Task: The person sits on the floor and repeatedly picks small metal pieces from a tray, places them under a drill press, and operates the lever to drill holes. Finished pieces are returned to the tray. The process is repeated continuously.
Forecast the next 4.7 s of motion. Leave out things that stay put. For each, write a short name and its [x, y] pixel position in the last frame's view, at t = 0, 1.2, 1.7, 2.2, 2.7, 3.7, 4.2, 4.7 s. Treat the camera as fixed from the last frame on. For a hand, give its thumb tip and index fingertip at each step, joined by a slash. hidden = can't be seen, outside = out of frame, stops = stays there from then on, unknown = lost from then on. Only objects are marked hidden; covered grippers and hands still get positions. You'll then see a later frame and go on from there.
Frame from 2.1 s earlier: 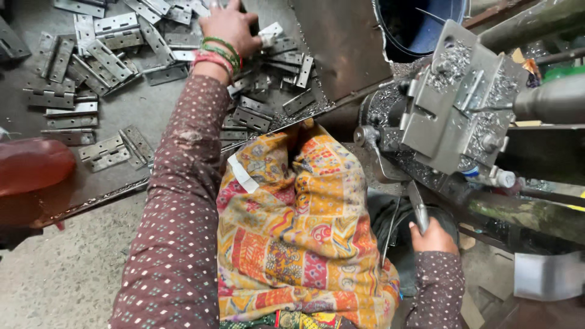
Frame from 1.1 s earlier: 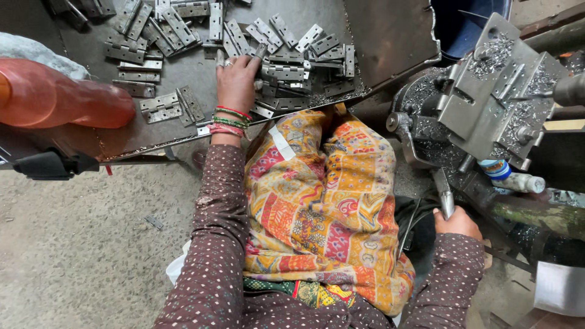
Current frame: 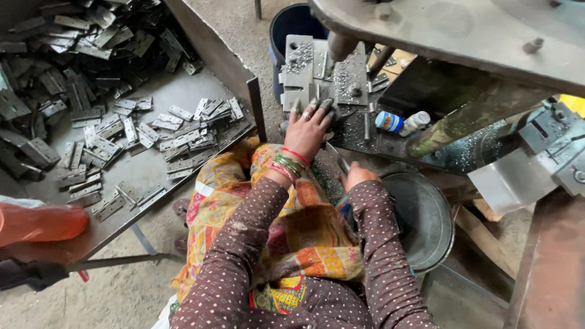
metal drill press lever: [341, 162] [339, 168] [335, 176] [331, 178] [319, 170] [318, 152] [320, 152] [330, 162]
small steel hinge: [314, 94] [315, 79] [315, 78] [312, 76] [299, 71] [297, 83] [279, 84] [280, 94]
left hand: [326, 123]/[328, 106] [318, 104]/[316, 102] [318, 104]/[316, 103] [314, 102]/[312, 100] [295, 87]/[291, 86] [296, 98]/[294, 91] [296, 101]/[293, 95] [290, 111]/[285, 99]
right hand: [338, 176]/[356, 171] [334, 184]/[348, 182] [332, 190]/[345, 182] [331, 190]/[342, 186] [321, 188]/[327, 186] [321, 171]/[327, 170] [325, 171]/[329, 171] [336, 177]/[339, 175]

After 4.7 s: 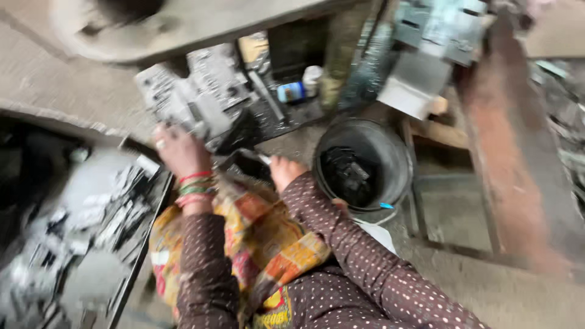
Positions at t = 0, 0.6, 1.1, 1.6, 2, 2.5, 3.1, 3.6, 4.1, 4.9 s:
metal drill press lever: [263, 159] [275, 154] [285, 162] [282, 159] [279, 156] [291, 157] [300, 139] [318, 133] [322, 132] [315, 132]
small steel hinge: [174, 130] [200, 99] [199, 95] [195, 84] [195, 89] [201, 105] [116, 228] hidden hidden hidden
left hand: [194, 138]/[182, 130] [216, 118]/[214, 115] [217, 114]/[216, 113] [213, 105]/[213, 105] [213, 111]/[216, 114] [214, 114]/[212, 110] [137, 231]/[126, 223] [138, 215]/[134, 207] [138, 215]/[135, 206] [137, 204]/[136, 200]
right hand: [277, 168]/[278, 165] [286, 174]/[293, 153] [288, 173]/[297, 164] [285, 172]/[297, 161] [285, 172]/[297, 160] [293, 171]/[303, 160] [302, 155]/[318, 145] [318, 148]/[331, 139] [323, 149]/[333, 141] [317, 147]/[326, 135]

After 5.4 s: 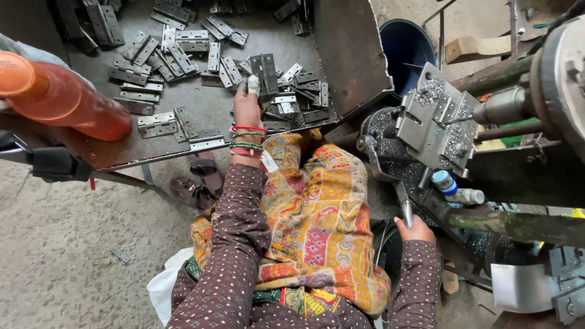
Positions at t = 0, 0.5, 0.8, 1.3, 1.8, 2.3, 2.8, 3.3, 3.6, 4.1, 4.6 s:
metal drill press lever: [406, 209] [390, 197] [383, 195] [384, 195] [376, 198] [379, 196] [372, 199] [363, 202] [381, 195] stops
small steel hinge: [263, 75] [344, 112] [400, 125] [408, 129] [409, 116] [411, 105] [418, 103] [420, 100] [409, 122] [424, 121] [404, 124]
left hand: [255, 80]/[258, 74] [341, 124]/[337, 101] [393, 135]/[393, 115] [398, 152]/[396, 146] [404, 135]/[402, 127] [403, 127]/[398, 126] [404, 126]/[400, 127] [407, 117]/[404, 118] [397, 148]/[393, 147] [414, 137]/[419, 131] [396, 150]/[396, 133]
right hand: [396, 219]/[407, 221] [381, 209]/[394, 214] [372, 205]/[386, 210] [373, 205]/[388, 208] [366, 208]/[376, 210] [368, 208]/[380, 213] [363, 209]/[373, 214] [358, 211]/[367, 213] [372, 205]/[385, 210] stops

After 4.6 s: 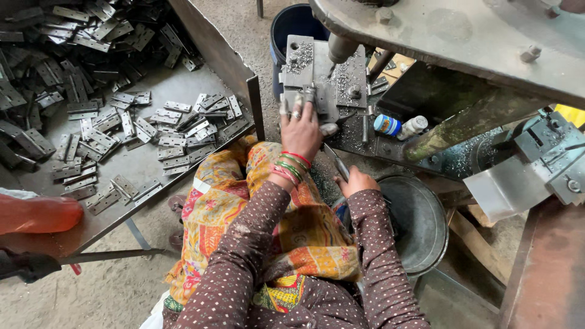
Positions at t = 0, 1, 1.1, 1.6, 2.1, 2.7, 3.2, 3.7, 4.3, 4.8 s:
metal drill press lever: [340, 165] [342, 167] [342, 168] [342, 167] [337, 176] [341, 181] [358, 164] [366, 166] [361, 165] [354, 165]
small steel hinge: [310, 94] [318, 83] [318, 83] [320, 79] [318, 76] [295, 97] [159, 164] hidden hidden hidden
small steel hinge: hidden hidden hidden hidden hidden hidden [191, 166] [192, 168] [189, 164] [183, 152]
left hand: [316, 120]/[310, 105] [321, 104]/[319, 101] [321, 103]/[320, 100] [321, 103]/[319, 102] [319, 100]/[319, 103] [298, 118]/[294, 99] [183, 170]/[167, 163] [190, 171]/[195, 163] [190, 170]/[187, 157] [184, 162]/[180, 146]
right hand: [334, 178]/[352, 177] [336, 179]/[352, 180] [334, 181]/[349, 184] [336, 183]/[351, 182] [332, 188]/[345, 186] [335, 189]/[346, 188] [353, 178]/[370, 180] [360, 180]/[378, 183] [355, 178]/[373, 176] [348, 179]/[365, 178]

